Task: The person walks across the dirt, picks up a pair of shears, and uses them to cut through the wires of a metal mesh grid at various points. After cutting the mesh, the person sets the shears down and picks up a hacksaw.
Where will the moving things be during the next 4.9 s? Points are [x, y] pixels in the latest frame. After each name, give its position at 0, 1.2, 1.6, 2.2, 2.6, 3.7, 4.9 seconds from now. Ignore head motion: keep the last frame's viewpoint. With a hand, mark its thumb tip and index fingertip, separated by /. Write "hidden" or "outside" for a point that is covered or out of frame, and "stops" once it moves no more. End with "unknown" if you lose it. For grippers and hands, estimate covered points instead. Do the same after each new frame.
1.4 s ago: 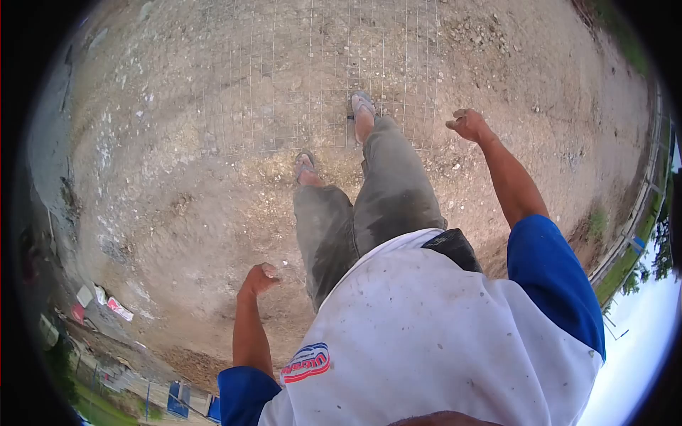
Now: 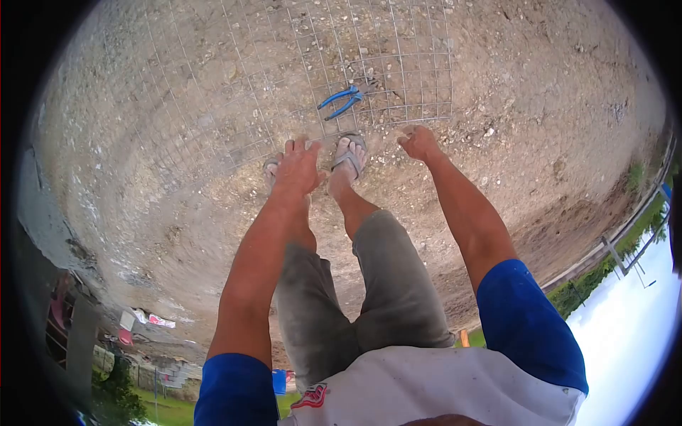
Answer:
blue-handled cutting shears: [343, 101] [350, 90] [328, 95] [339, 91] [338, 92] [317, 95] [317, 95]
left hand: [320, 175]/[316, 146] [336, 100]/[333, 100] [309, 105]/[311, 100] [322, 100]/[324, 97] [320, 100]/[323, 94] [231, 258]/[223, 244] [262, 209]/[244, 199]
right hand: [398, 139]/[404, 133] [393, 120]/[395, 112] [390, 121]/[395, 112] [390, 118]/[393, 109] [389, 116]/[393, 106] [456, 279]/[461, 268] [383, 118]/[392, 114]

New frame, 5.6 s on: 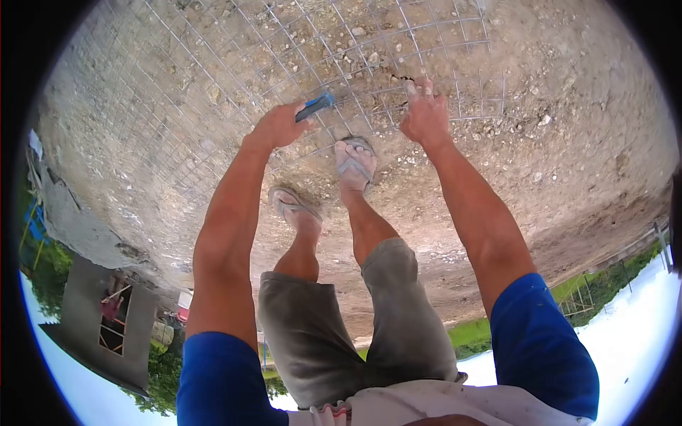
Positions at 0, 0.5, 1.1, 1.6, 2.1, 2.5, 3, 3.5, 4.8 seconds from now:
blue-handled cutting shears: [317, 105] [267, 132] [290, 122] [302, 118] [293, 118] [235, 165] [235, 165] [235, 165] [277, 131]
left hand: [309, 125]/[302, 117] [276, 142]/[266, 143] [292, 128]/[282, 133] [304, 123]/[291, 128] [298, 128]/[283, 113] [191, 293]/[182, 276] [224, 359]/[220, 348] [240, 364]/[238, 358] [273, 143]/[262, 142]
right hand: [410, 112]/[412, 83] [333, 137]/[342, 109] [335, 133]/[342, 118] [338, 132]/[343, 112] [335, 141]/[342, 115] [432, 365]/[446, 355] [434, 309]/[456, 292] [251, 272]/[262, 244] [351, 136]/[370, 113]

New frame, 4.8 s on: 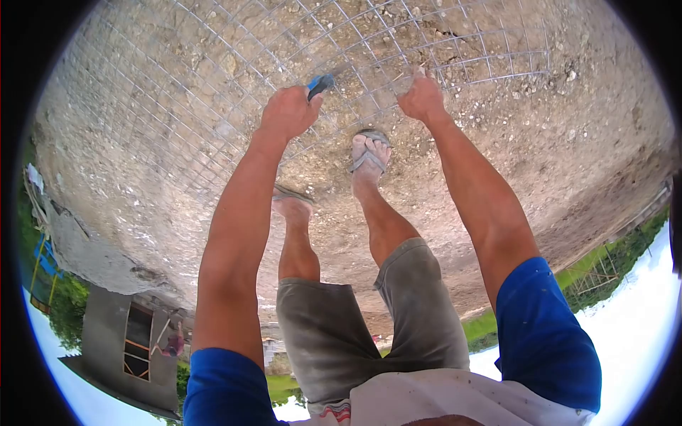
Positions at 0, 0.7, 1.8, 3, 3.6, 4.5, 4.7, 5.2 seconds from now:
blue-handled cutting shears: [321, 85] [328, 76] hidden [325, 81] [308, 84] [298, 96] stops
left hand: [319, 97]/[302, 101] [327, 88]/[311, 94] [233, 356]/[226, 341] [316, 113]/[317, 99] [289, 105]/[294, 96] [283, 117]/[288, 107] stops
right hand: [402, 92]/[418, 69] [405, 94]/[417, 70] [526, 333]/[540, 321] [327, 91]/[328, 94] [341, 99]/[361, 83] [361, 109]/[371, 115] [362, 108]/[370, 109] [367, 102]/[374, 111]

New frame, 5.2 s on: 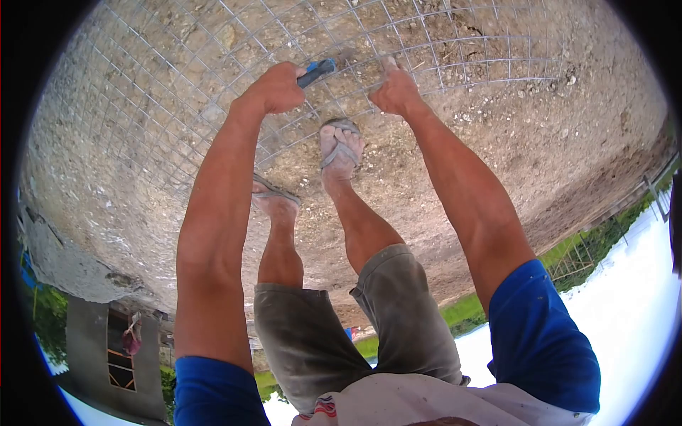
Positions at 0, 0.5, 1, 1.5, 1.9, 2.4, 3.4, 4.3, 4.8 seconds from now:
blue-handled cutting shears: [318, 71] [292, 89] [292, 89] [292, 89] [292, 89] [292, 89] [311, 86] [275, 98] [274, 100]
left hand: [294, 93]/[302, 83] [270, 136]/[248, 108] [197, 358]/[188, 345] [272, 415]/[263, 401] [298, 403]/[292, 392] [232, 330]/[214, 315] [298, 113]/[301, 104] [254, 124]/[265, 107] [254, 123]/[267, 109]
right hand: [380, 89]/[386, 99] [395, 142]/[405, 106] [494, 336]/[505, 325] [517, 394]/[564, 339] [520, 327]/[547, 312] [263, 333]/[264, 313] [271, 311]/[264, 289] [318, 126]/[332, 92] [337, 89]/[346, 57]

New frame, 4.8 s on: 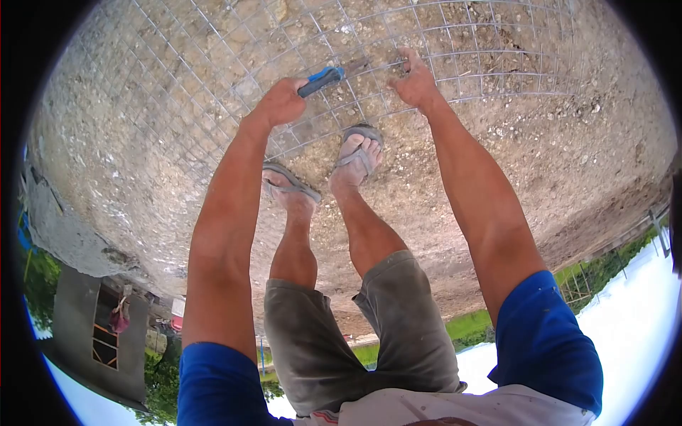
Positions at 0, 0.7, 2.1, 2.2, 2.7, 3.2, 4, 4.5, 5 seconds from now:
blue-handled cutting shears: [324, 80] [338, 75] [351, 69] [350, 70] [350, 68] [339, 74] [339, 74] [339, 74] [346, 77]
left hand: [298, 101]/[311, 89] [313, 94]/[318, 86] [318, 92]/[322, 81] [318, 95]/[324, 84] [318, 93]/[325, 77] [230, 228]/[208, 203] [254, 387]/[247, 377] [246, 281]/[224, 245] [331, 105]/[333, 91]
right hand: [389, 81]/[400, 52] [379, 78]/[395, 65] [383, 98]/[410, 59] [388, 100]/[403, 60] [380, 93]/[406, 56] [453, 230]/[466, 190] [559, 347]/[586, 304] [251, 346]/[250, 319] [274, 299]/[272, 274]

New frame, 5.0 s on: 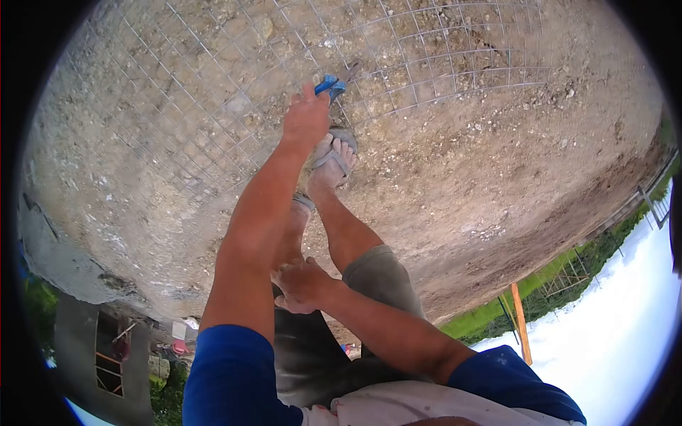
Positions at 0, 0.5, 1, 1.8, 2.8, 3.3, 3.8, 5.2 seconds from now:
blue-handled cutting shears: [330, 88] [301, 113] [297, 102] [298, 99] [304, 95] [303, 97] [281, 106] [281, 106]
left hand: [320, 115]/[320, 101] [284, 129]/[284, 120] [275, 121]/[279, 114] [276, 120]/[276, 117] [281, 113]/[286, 107] [280, 112]/[286, 106] [249, 159]/[231, 138] [257, 393]/[249, 385]
right hand: [281, 300]/[278, 276] [280, 304]/[269, 279] [273, 305]/[264, 283] [339, 97]/[354, 76] [350, 106]/[357, 106] [349, 97]/[356, 107] [385, 161]/[393, 123] [249, 344]/[241, 319]

